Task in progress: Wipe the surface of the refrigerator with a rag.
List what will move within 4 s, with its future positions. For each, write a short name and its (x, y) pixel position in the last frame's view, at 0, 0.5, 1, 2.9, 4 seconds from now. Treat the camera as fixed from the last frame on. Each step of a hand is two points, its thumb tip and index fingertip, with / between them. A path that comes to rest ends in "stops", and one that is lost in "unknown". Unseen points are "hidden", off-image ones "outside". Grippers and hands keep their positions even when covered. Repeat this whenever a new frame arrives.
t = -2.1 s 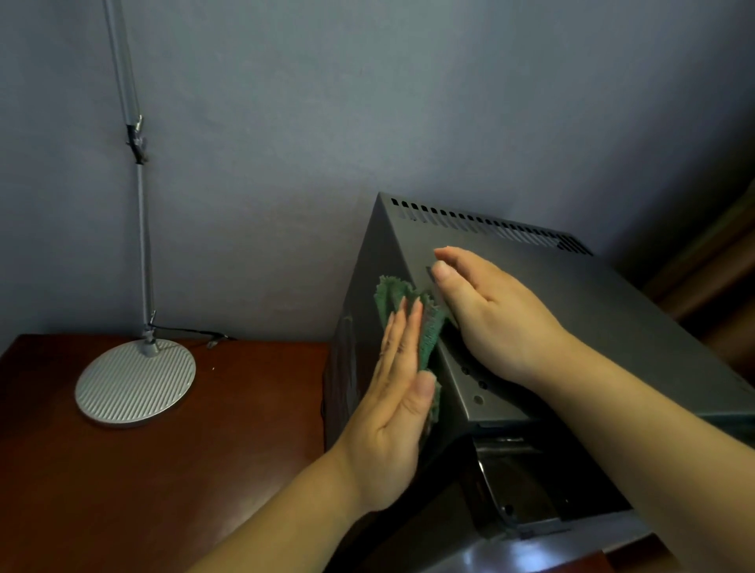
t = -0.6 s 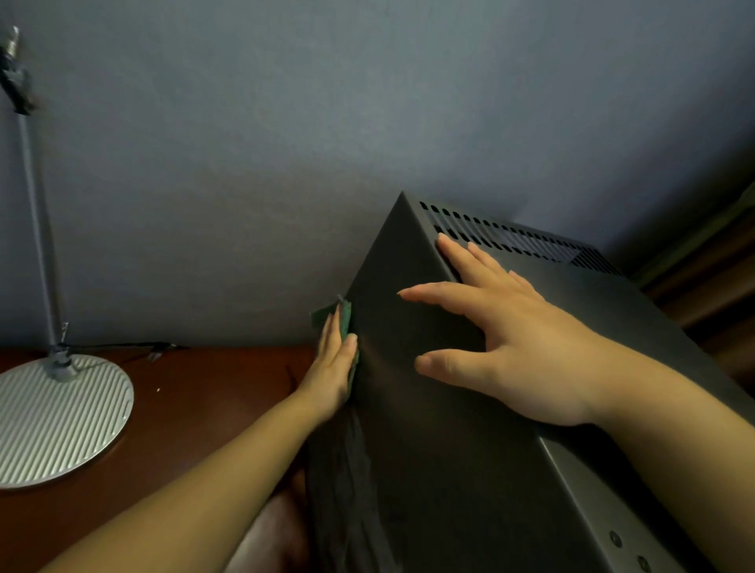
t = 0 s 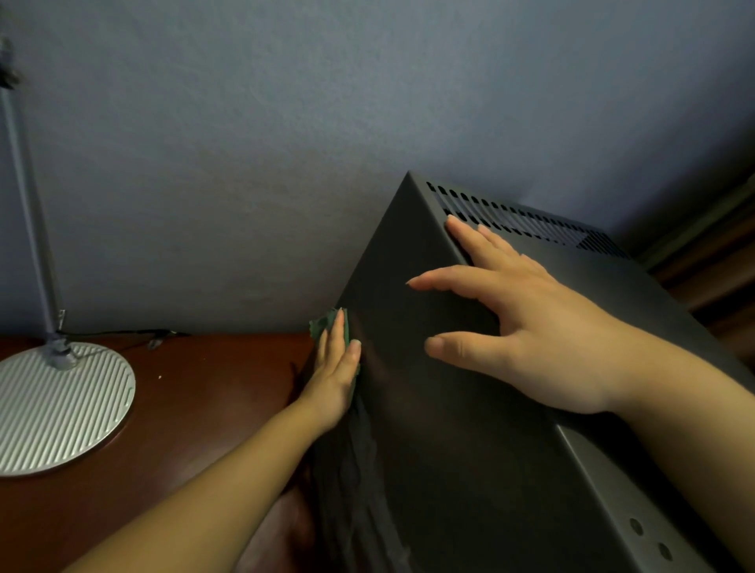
green rag: (334, 334) (335, 370) (347, 382) (355, 524) (320, 394)
left hand: (356, 341)/(340, 310) (370, 388)/(351, 350) (379, 395)/(360, 355) (401, 519)/(364, 460) (318, 348)/(316, 355)
right hand: (424, 344)/(401, 272) (416, 344)/(397, 276) (420, 342)/(401, 279) outside/(496, 411) (419, 383)/(425, 276)

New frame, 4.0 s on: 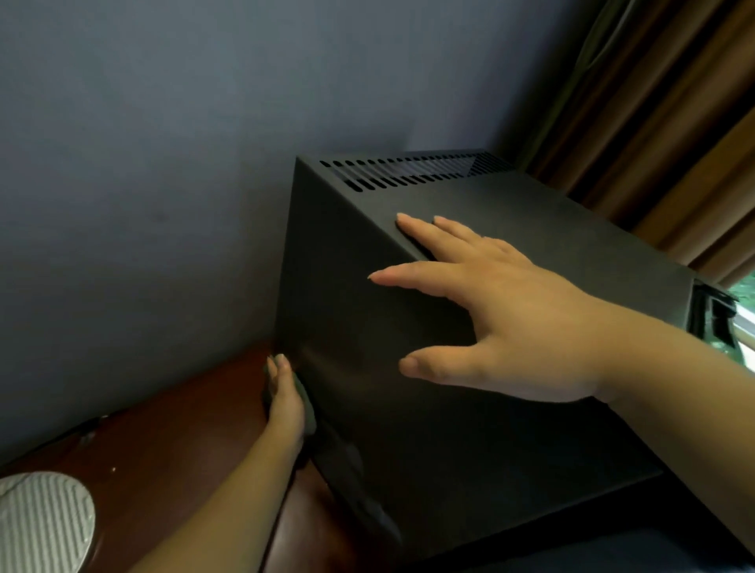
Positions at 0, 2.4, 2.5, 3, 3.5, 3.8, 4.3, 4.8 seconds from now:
green rag: (295, 399) (398, 531) (392, 530) (404, 563) (399, 446) (487, 374) outside outside
left hand: (274, 359)/(274, 365) (372, 453)/(369, 459) (369, 462)/(368, 468) (366, 461)/(402, 494) (424, 394)/(375, 373) (615, 505)/(494, 345) outside outside
right hand: (397, 366)/(361, 263) (399, 359)/(372, 265) (398, 360)/(372, 267) (400, 357)/(371, 265) (451, 240)/(410, 204) (714, 346)/(611, 280) outside outside

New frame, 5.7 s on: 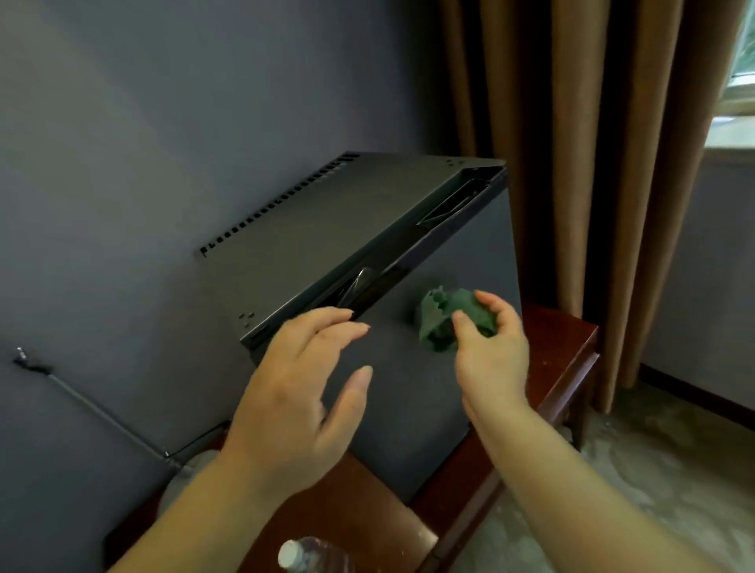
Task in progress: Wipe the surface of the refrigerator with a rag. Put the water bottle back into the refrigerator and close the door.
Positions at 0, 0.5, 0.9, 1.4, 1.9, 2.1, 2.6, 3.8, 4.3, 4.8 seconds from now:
green rag: (452, 317) (410, 353) (379, 414) (399, 442) (472, 380) (471, 339) (387, 326) (270, 532) stops
left hand: (364, 361)/(365, 324) (305, 303)/(321, 271) (303, 305)/(327, 275) (324, 321)/(332, 276) (339, 327)/(333, 270) (336, 320)/(327, 267) (257, 355)/(259, 312) outside/(118, 521) (213, 411)/(195, 345) (274, 376)/(255, 317)
right hand: (460, 309)/(475, 290) (346, 382)/(386, 330) (324, 456)/(361, 388) (369, 448)/(409, 410) (483, 339)/(493, 345) (479, 311)/(505, 299) (331, 354)/(368, 294) (173, 541)/(185, 487) (236, 381)/(244, 307) (276, 361)/(271, 264)

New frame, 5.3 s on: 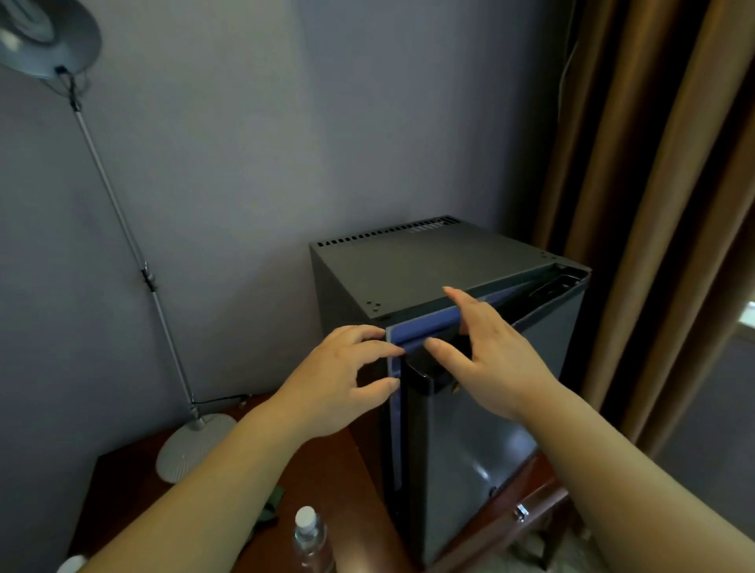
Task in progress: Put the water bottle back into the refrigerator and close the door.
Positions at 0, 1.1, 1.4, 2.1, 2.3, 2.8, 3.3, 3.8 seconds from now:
mini refrigerator door: (495, 408) (671, 473) stops
clear water bottle with white cap: outside outside outside outside outside (382, 516) (555, 445) (544, 405)
left hand: (397, 376)/(405, 342) (237, 541)/(252, 484) outside/(134, 547) outside outside (365, 568)/(379, 500) (543, 483)/(548, 434) (527, 426)/(540, 389)
right hand: (429, 337)/(448, 282) (296, 544)/(313, 484) outside/(200, 531) outside outside (390, 494)/(389, 479) (606, 436)/(602, 412) (590, 403)/(584, 382)

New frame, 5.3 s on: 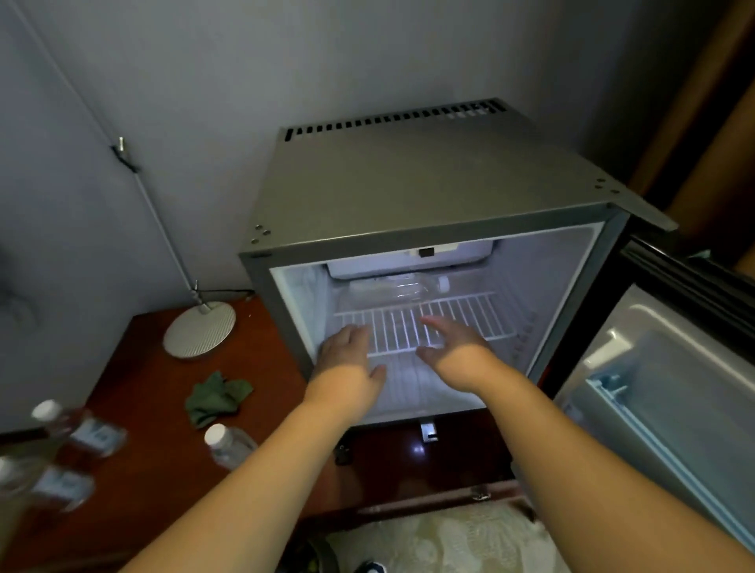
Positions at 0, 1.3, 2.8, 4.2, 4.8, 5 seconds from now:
clear water bottle with white cap: (234, 448) (220, 464) (399, 306) (411, 317) stops
left hand: (382, 360)/(366, 320) (184, 497)/(187, 426) (417, 331)/(398, 297) (97, 518)/(72, 474) outside outside/(7, 452)
right hand: (418, 346)/(420, 314) (193, 451)/(204, 430) (439, 340)/(447, 307) (168, 512)/(171, 459) (4, 543)/(16, 491) (39, 524)/(53, 473)

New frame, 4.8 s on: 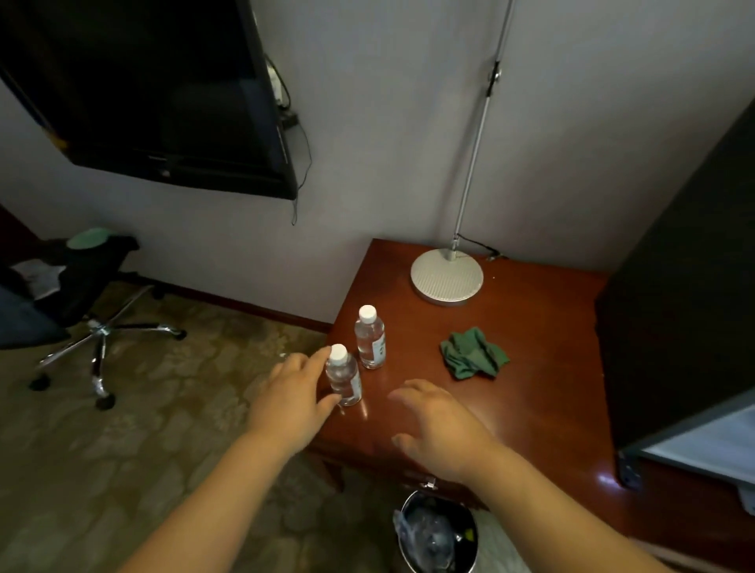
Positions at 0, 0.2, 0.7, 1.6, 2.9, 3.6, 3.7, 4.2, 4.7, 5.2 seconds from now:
clear water bottle with white cap: (343, 376) (348, 380) (568, 444) outside outside outside stops
clear water bottle with white cap: (370, 338) (370, 338) (370, 338) (370, 338) (370, 338) (370, 338) (370, 338) (370, 338) (528, 431) outside
left hand: (340, 389)/(326, 340) (348, 364)/(349, 341) (587, 426)/(591, 414) outside outside (576, 471)/(553, 386) (508, 455)/(483, 376) (378, 339)/(371, 290) (527, 395)/(539, 389) outside
right hand: (393, 436)/(387, 387) (416, 431)/(413, 384) (569, 491)/(575, 431) outside outside (661, 525)/(635, 430) (578, 494)/(562, 409) (416, 398)/(425, 340) (553, 469)/(584, 410) outside

